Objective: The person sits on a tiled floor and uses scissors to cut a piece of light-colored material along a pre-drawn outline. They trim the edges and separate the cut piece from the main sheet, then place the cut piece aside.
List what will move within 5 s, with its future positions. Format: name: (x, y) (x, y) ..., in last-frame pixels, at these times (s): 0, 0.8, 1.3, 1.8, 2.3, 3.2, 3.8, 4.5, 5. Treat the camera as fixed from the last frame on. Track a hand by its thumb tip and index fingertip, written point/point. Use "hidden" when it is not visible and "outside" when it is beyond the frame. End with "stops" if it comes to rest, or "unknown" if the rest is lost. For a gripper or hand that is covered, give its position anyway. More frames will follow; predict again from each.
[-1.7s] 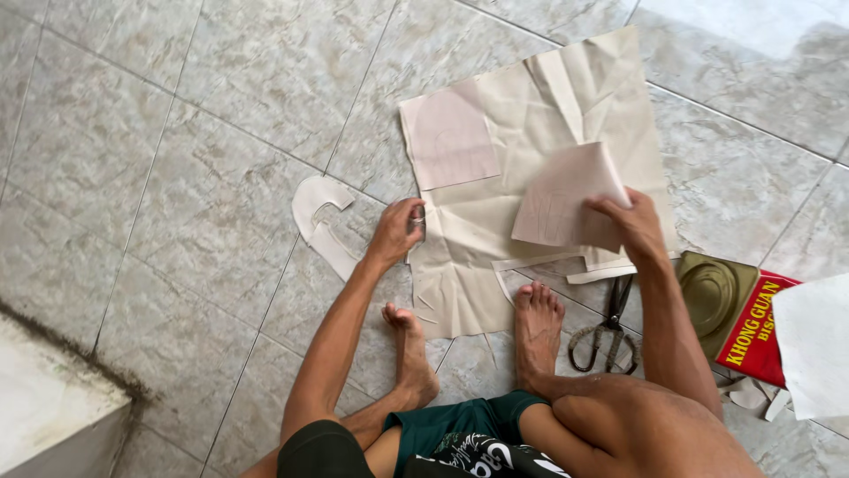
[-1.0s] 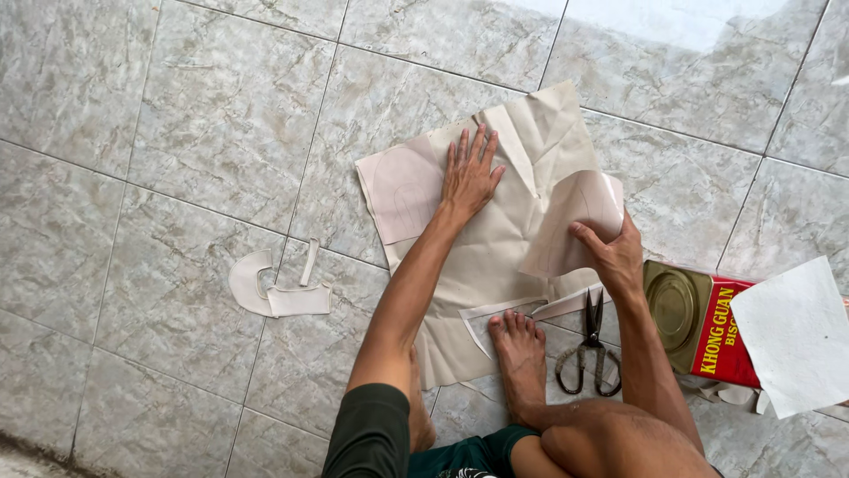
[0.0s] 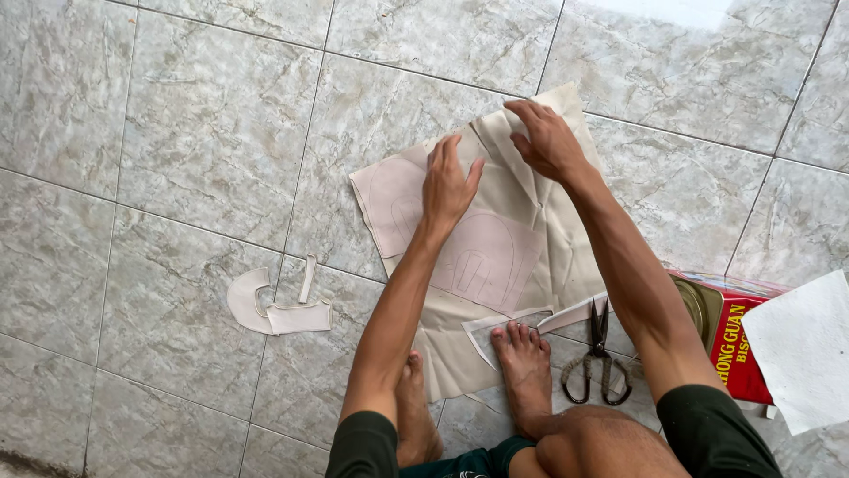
large beige fabric sheet: (511, 206) (515, 195) (493, 264) stops
pink sheet with drawn outline: (486, 260) (486, 260) (498, 274) (514, 238) (501, 176) (491, 178) (488, 179) (493, 171) (503, 167)
left hand: (482, 161)/(459, 133) (489, 133)/(485, 127) (486, 253)/(488, 215) (480, 230)/(473, 219) (463, 184)/(456, 185) (450, 186)/(447, 191) (449, 186)/(444, 192) (489, 183)/(479, 147) (494, 182)/(484, 144)
right hand: (512, 136)/(506, 103) (507, 116)/(514, 114) (526, 236)/(548, 202) (543, 210)/(548, 203) (526, 166)/(535, 150) (516, 165)/(526, 153) (512, 165)/(523, 154) (517, 159)/(533, 169) (556, 155)/(540, 135)

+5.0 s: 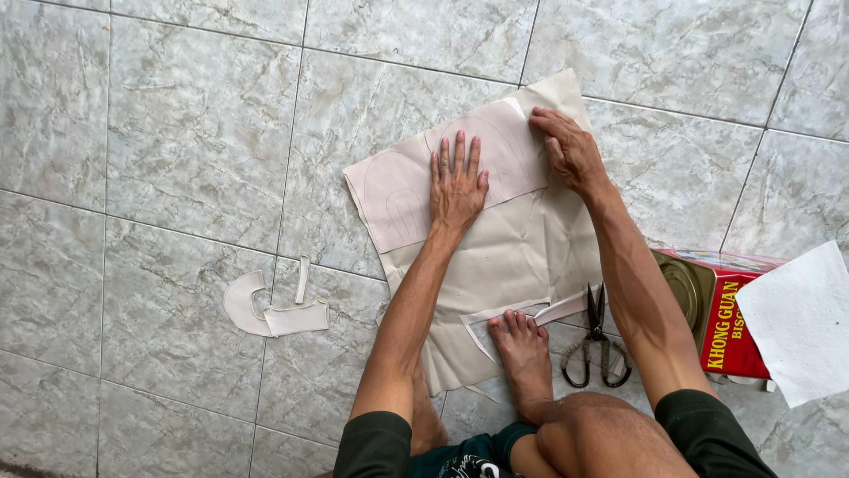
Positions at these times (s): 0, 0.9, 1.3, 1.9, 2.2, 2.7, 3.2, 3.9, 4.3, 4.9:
large beige fabric sheet: (494, 239) (494, 239) (494, 239) (494, 239) (494, 239) (480, 247) (472, 222) (495, 224) (499, 223) (504, 217)
pink sheet with drawn outline: (395, 194) (395, 194) (395, 194) (395, 194) (395, 194) (393, 204) (368, 220) (393, 253) (403, 251) (408, 251)
pink sheet with drawn outline: (494, 154) (494, 154) (494, 154) (494, 154) (494, 154) (479, 173) (413, 170) (396, 185) (396, 178) (403, 174)
large metal scissors: (596, 339) (596, 339) (596, 339) (596, 339) (596, 339) (596, 339) (596, 339) (637, 392) (630, 404) (613, 393)
left hand: (488, 168)/(477, 131) (487, 158)/(479, 119) (459, 155)/(449, 123) (431, 157)/(427, 128) (444, 163)/(430, 130) (362, 173)/(343, 163) (327, 204)/(326, 215) (410, 286)/(417, 287) (436, 282)/(446, 287) (443, 285)/(452, 282)
right hand: (548, 138)/(532, 118) (458, 176)/(471, 123) (467, 154)/(489, 102) (436, 200)/(457, 148) (486, 198)/(522, 152) (478, 256)/(510, 197) (545, 362)/(554, 346) (654, 433)/(664, 394) (624, 443)/(656, 414) (549, 423)/(582, 400)

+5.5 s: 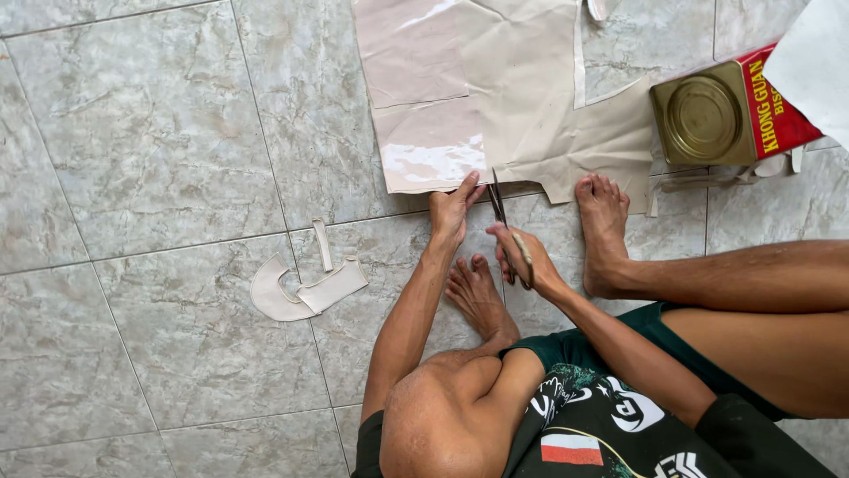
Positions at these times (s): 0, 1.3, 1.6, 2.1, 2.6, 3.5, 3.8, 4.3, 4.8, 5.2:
large beige fabric sheet: (520, 86) (512, 52) (511, 48) (518, 28) (510, 52) (452, 104) (446, 97) (455, 114) (463, 115) (466, 113)
pink sheet with drawn outline: (430, 143) (429, 146) (432, 145) (431, 143) (353, 147) (247, 160) (248, 157) (258, 164) (261, 160) (262, 152)
pink sheet with drawn outline: (411, 50) (403, 48) (404, 48) (405, 42) (376, 47) (312, 91) (312, 89) (325, 96) (328, 91) (327, 88)
large metal scissors: (504, 228) (488, 132) (481, 117) (464, 34) (487, 103) (412, 134) (409, 130) (388, 122) (376, 105) (364, 89)
left hand: (474, 174)/(470, 167) (463, 177)/(463, 170) (465, 178)/(466, 169) (464, 179)/(465, 169) (360, 185)/(361, 177) (356, 125)/(371, 116) (338, 96)/(339, 88) (349, 105)/(346, 98) (352, 110)/(348, 106) (354, 119)/(349, 109)
right hand: (503, 227)/(490, 239) (486, 119)/(494, 156) (475, 99)/(485, 143) (446, 3)/(461, 56) (473, 115)/(500, 78) (399, 130)/(418, 157) (398, 130)/(412, 152) (377, 119)/(388, 145) (366, 106)/(389, 133) (351, 88)/(380, 117)

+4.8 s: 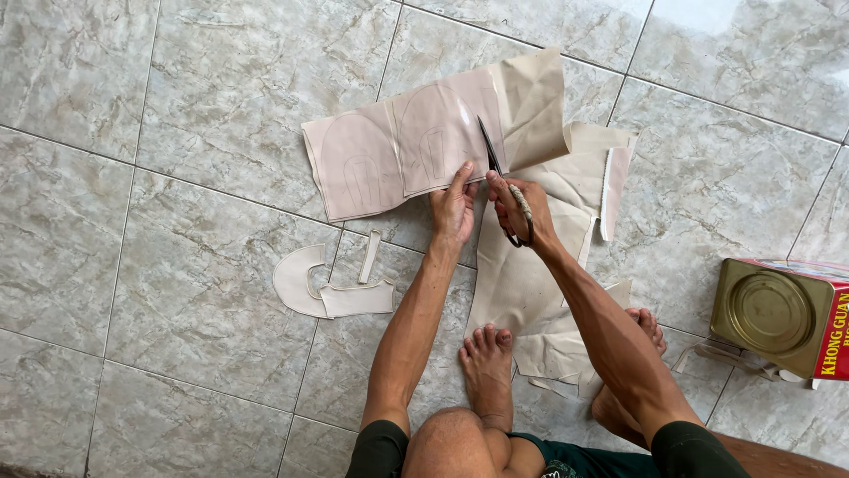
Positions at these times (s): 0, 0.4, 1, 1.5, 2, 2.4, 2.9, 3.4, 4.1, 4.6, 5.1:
large beige fabric sheet: (557, 212) (560, 212) (540, 211) (664, 165) (693, 117) stops
pink sheet with drawn outline: (354, 162) (361, 157) (343, 169) (412, 176) (496, 184) (508, 189) stops
pink sheet with drawn outline: (447, 133) (449, 131) (411, 130) (480, 174) (569, 202) (584, 201) stops
large metal scissors: (497, 175) (499, 160) (551, 232) (747, 174) (842, 401) outside outside outside (842, 366) outside outside
white-backed pink sheet: outside outside outside outside outside (847, 317) (820, 296) (777, 275) (664, 260) (738, 131) (738, 131)
left hand: (467, 165)/(463, 158) (469, 176)/(467, 164) (440, 171)/(432, 158) (505, 217)/(492, 189) (607, 255)/(609, 264) (674, 309)/(646, 315) (813, 392)/(783, 351) (845, 314)/(824, 296) (738, 283)/(734, 251) (735, 255)/(712, 236) (780, 349)/(748, 319)
right hand: (492, 174)/(494, 204) (491, 155)/(498, 189) (534, 240)/(559, 220) (719, 170)/(762, 167) (843, 423)/outside outside outside outside (824, 390)/(825, 361) outside outside

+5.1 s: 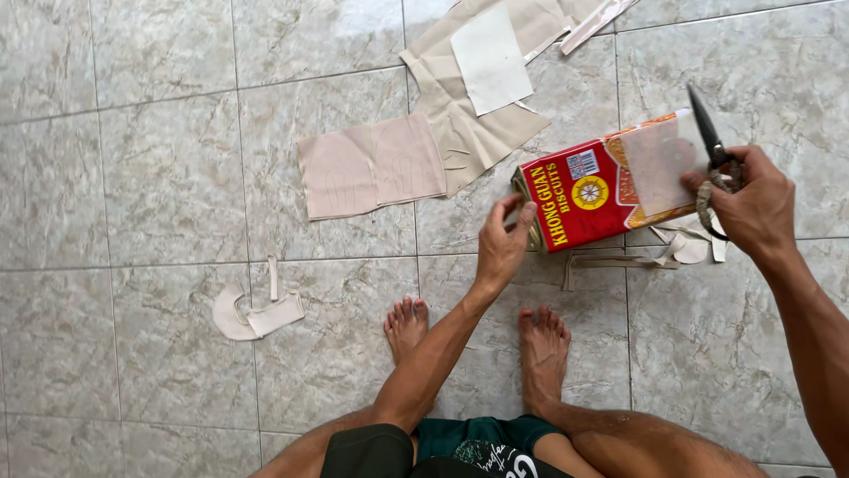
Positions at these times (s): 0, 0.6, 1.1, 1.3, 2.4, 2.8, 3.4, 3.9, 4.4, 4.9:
pink sheet with drawn outline: (337, 175) (337, 175) (337, 175) (337, 175) (330, 162) (340, 164) (377, 143) (469, 209) (475, 211) (470, 221)
pink sheet with drawn outline: (405, 159) (405, 159) (405, 159) (405, 159) (403, 143) (416, 140) (429, 96) (580, 179) (582, 180) (581, 193)
large metal scissors: (716, 157) (692, 164) (783, 332) (696, 332) (559, 253) (562, 249) (596, 251) (624, 253) (631, 270) (659, 311)
red Khong Guan biscuit tin: (610, 183) (562, 194) stops
left hand: (532, 206)/(521, 195) (454, 215)/(425, 188) (417, 277)/(387, 245) (407, 219)/(376, 190) (323, 193)/(276, 179) (305, 182)/(296, 180) (301, 209)/(311, 208) (410, 252)/(422, 243) (468, 269)/(474, 257) (482, 279)/(481, 277)
right hand: (686, 179)/(719, 169) (665, 198)/(680, 161) (742, 357)/(757, 335) (678, 339)/(663, 334) (548, 259)/(542, 259) (551, 255)/(543, 254) (584, 256)/(572, 257) (616, 252)/(597, 265) (640, 263)/(607, 266) (626, 306)/(638, 302)

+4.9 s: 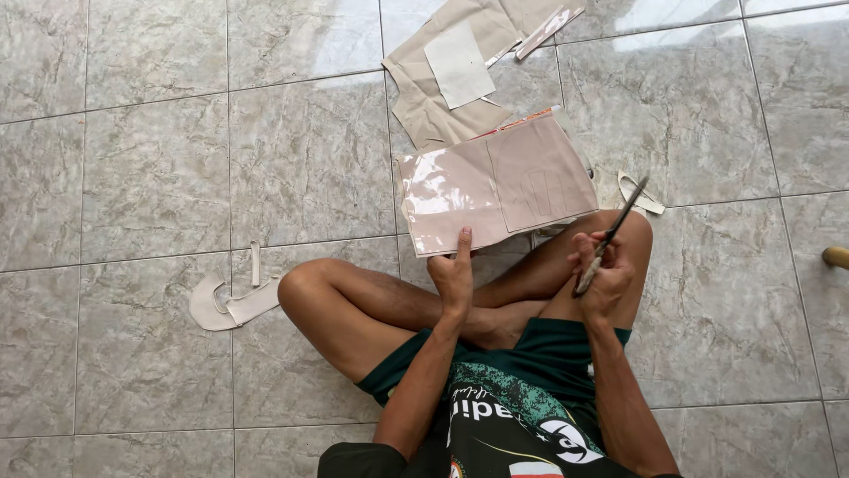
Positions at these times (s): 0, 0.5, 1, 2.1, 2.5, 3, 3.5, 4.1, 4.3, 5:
pink sheet with drawn outline: (451, 197) (438, 211) (421, 211) (422, 217) (355, 207) (306, 191) stops
pink sheet with drawn outline: (541, 173) (529, 194) (514, 213) (518, 208) (457, 191) (332, 134) stops
large metal scissors: (608, 239) (597, 231) (551, 311) (516, 308) (536, 309) (622, 240) (613, 213) (606, 214) (606, 216) (559, 217)
white-backed pink sheet: (459, 64) (459, 64) (459, 64) (459, 64) (459, 64) (459, 64) (459, 64) (446, 69) (482, 64) (509, 189)
left hand: (466, 227)/(464, 233) (452, 247)/(452, 237) (454, 243)/(463, 240) (448, 245)/(440, 232) (395, 234)/(398, 231) (389, 142)/(388, 140) (469, 72)/(426, 49) (443, 68)/(436, 68) (478, 100)/(476, 89) (464, 225)/(457, 219)
right hand: (582, 238)/(591, 236) (570, 226)/(589, 216) (532, 316)/(534, 312) (515, 312)/(502, 323) (542, 313)/(522, 325) (628, 245)/(599, 246) (620, 215)/(593, 216) (611, 216)/(589, 217) (603, 217)/(587, 218) (530, 225)/(540, 222)

